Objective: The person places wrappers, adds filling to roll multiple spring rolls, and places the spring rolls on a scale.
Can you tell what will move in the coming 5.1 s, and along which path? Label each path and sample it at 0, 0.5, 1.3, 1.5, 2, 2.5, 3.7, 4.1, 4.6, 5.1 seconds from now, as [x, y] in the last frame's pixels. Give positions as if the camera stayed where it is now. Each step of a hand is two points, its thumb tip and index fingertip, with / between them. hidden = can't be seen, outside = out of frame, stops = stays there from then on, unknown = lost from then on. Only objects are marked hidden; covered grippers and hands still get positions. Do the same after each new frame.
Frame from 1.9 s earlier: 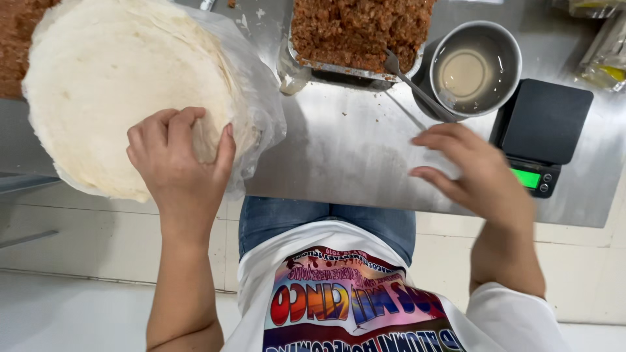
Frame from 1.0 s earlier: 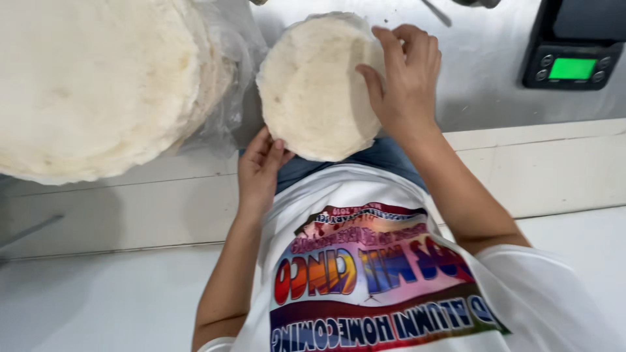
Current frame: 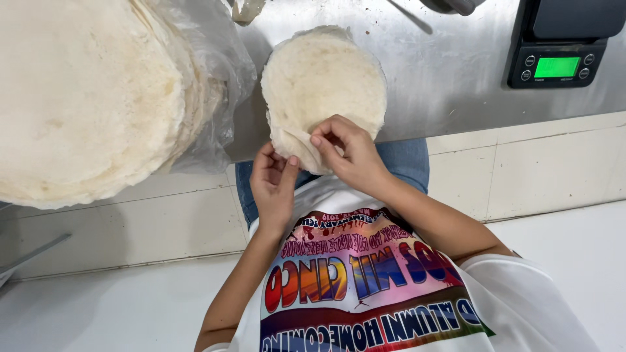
small stack of round wrappers: [325, 96] [331, 96] [330, 105] [324, 105] [317, 122] [127, 137] hidden [88, 100] stops
thin wrapper for a spring roll: hidden hidden hidden hidden [345, 125] [300, 152] [423, 63] [334, 75] [337, 75] [342, 86]
left hand: [294, 156]/[280, 137] [289, 134]/[298, 148] [288, 128]/[285, 123] [279, 96]/[289, 107] [309, 97]/[290, 83] [56, 73]/outside unknown
right hand: [316, 137]/[313, 138] [300, 139]/[318, 136] [323, 129]/[314, 120] [343, 114]/[339, 101] [329, 109]/[339, 112] [325, 115]/[333, 120] [437, 79]/[434, 56] [335, 105]/[329, 93] [293, 128]/[299, 117] [330, 107]/[326, 118]

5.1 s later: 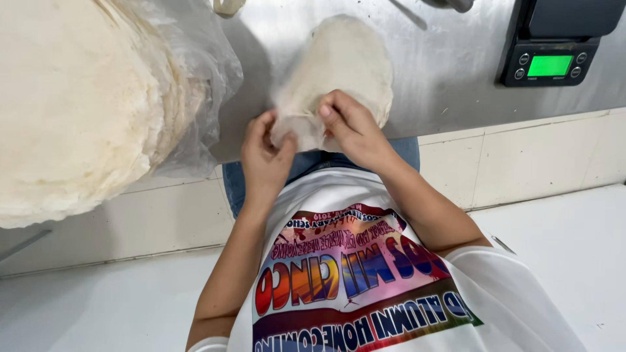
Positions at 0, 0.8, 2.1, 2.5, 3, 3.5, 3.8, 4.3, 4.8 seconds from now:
thin wrapper for a spring roll: [335, 86] [338, 93] [336, 99] [341, 101] [345, 94] [344, 100] [341, 99] [321, 100] [326, 103]
left hand: [287, 129]/[279, 112] [305, 133]/[301, 132] [290, 110]/[291, 107] [295, 113]/[296, 111] [311, 104]/[304, 93] [305, 95]/[302, 92] [304, 108]/[304, 110] [277, 136]/[278, 134] [295, 131]/[288, 127]
right hand: [322, 108]/[318, 119] [317, 116]/[311, 115] [320, 106]/[317, 102] [310, 109]/[313, 98] [317, 103]/[315, 94] [317, 99]/[316, 89] [335, 92]/[327, 89] [294, 117]/[295, 120] [293, 132]/[291, 112]

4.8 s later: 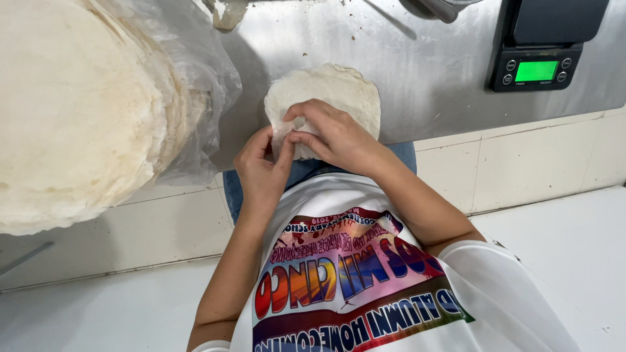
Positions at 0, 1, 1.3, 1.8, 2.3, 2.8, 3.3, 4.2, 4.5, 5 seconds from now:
thin wrapper for a spring roll: [323, 108] [315, 112] [310, 112] [313, 105] [317, 107] [286, 114] [288, 113] [293, 94] [290, 119] [300, 112]
left hand: [293, 135]/[286, 132] [278, 144]/[277, 136] [265, 138]/[266, 133] [278, 130]/[271, 124] [296, 134]/[285, 89] [296, 158]/[291, 135] [277, 147]/[283, 171] [299, 147]/[300, 133] [277, 166]/[281, 167] [268, 143]/[267, 142]
right hand: [291, 136]/[288, 117] [275, 134]/[271, 132] [280, 136]/[279, 115] [300, 125]/[294, 120] [319, 127]/[305, 122] [334, 99]/[337, 86] [271, 140]/[276, 135] [331, 127]/[349, 130] [279, 173]/[281, 157] [295, 147]/[294, 134]

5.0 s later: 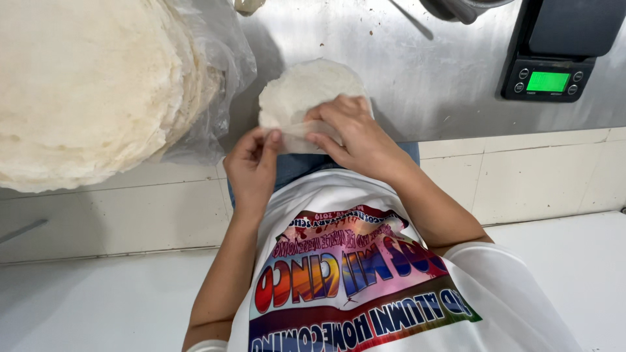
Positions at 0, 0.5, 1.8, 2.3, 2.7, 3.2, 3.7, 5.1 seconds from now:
thin wrapper for a spring roll: [313, 104] [323, 114] [322, 129] [333, 107] [340, 101] [350, 82] [399, 68] [331, 81]
thin round wrapper: hidden hidden hidden hidden hidden [307, 88] hidden [84, 78]
metal fork: [458, 9] [458, 9] [458, 9] [458, 9] [458, 9] [458, 9] [458, 9] outside
left hand: [278, 132]/[277, 132] [296, 110]/[292, 103] [308, 101]/[303, 103] [318, 96]/[316, 83] [318, 86]/[320, 77] [286, 63]/[289, 59] unknown
right hand: [305, 137]/[306, 124] [307, 110]/[306, 97] [311, 112]/[329, 106] [327, 100]/[332, 79] [341, 95]/[347, 96] [382, 75]/[371, 76] [428, 75]/[420, 74] outside

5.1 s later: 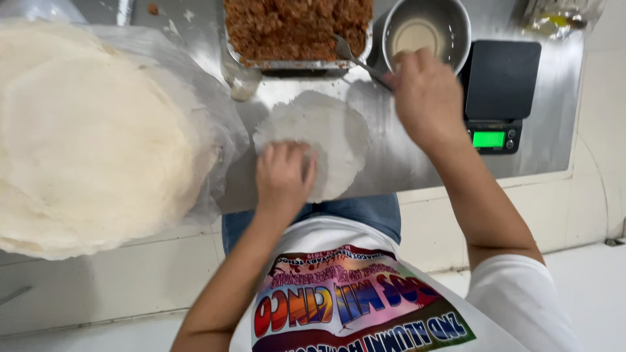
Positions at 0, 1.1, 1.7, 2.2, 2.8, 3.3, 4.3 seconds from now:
thin wrapper for a spring roll: [313, 145] [307, 137] [307, 137] [307, 137] [308, 144] [306, 142] [300, 143]
metal fork: [364, 66] [311, 42] [332, 116] [354, 154] [375, 78] stops
left hand: [310, 152]/[303, 147] [319, 188]/[312, 181] [311, 199]/[308, 190] [321, 202]/[312, 190] [302, 162]/[299, 159] [303, 169]/[295, 166] [300, 178]/[289, 170]
right hand: [395, 74]/[400, 68] [357, 66]/[345, 62] [379, 134]/[367, 126] [399, 158]/[382, 154] [310, 182]/[308, 170] [328, 155]/[326, 150] [309, 179]/[307, 170]

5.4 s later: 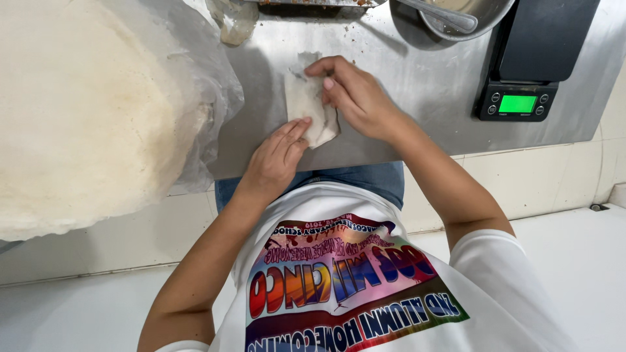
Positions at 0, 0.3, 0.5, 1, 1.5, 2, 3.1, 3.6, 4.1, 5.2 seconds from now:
thin wrapper for a spring roll: [311, 106] [311, 105] [309, 102] [307, 100] [303, 89] [298, 105] [299, 105] [298, 105] [301, 111] [509, 93]
left hand: [303, 141]/[306, 143] [311, 143]/[306, 140] [309, 140]/[307, 135] [304, 123]/[298, 110] [301, 107]/[292, 92] [306, 110]/[306, 89] [295, 94]/[311, 69] [279, 88]/[289, 69] [282, 120]/[282, 103] [359, 140]/[362, 120]
right hand: [326, 84]/[313, 76] [321, 143]/[319, 122] [323, 129]/[318, 122] [318, 119]/[317, 110] [307, 102]/[304, 93] [311, 117]/[302, 94] [351, 113]/[321, 103] [307, 121]/[301, 103] [297, 98]/[301, 94] [512, 113]/[510, 94]

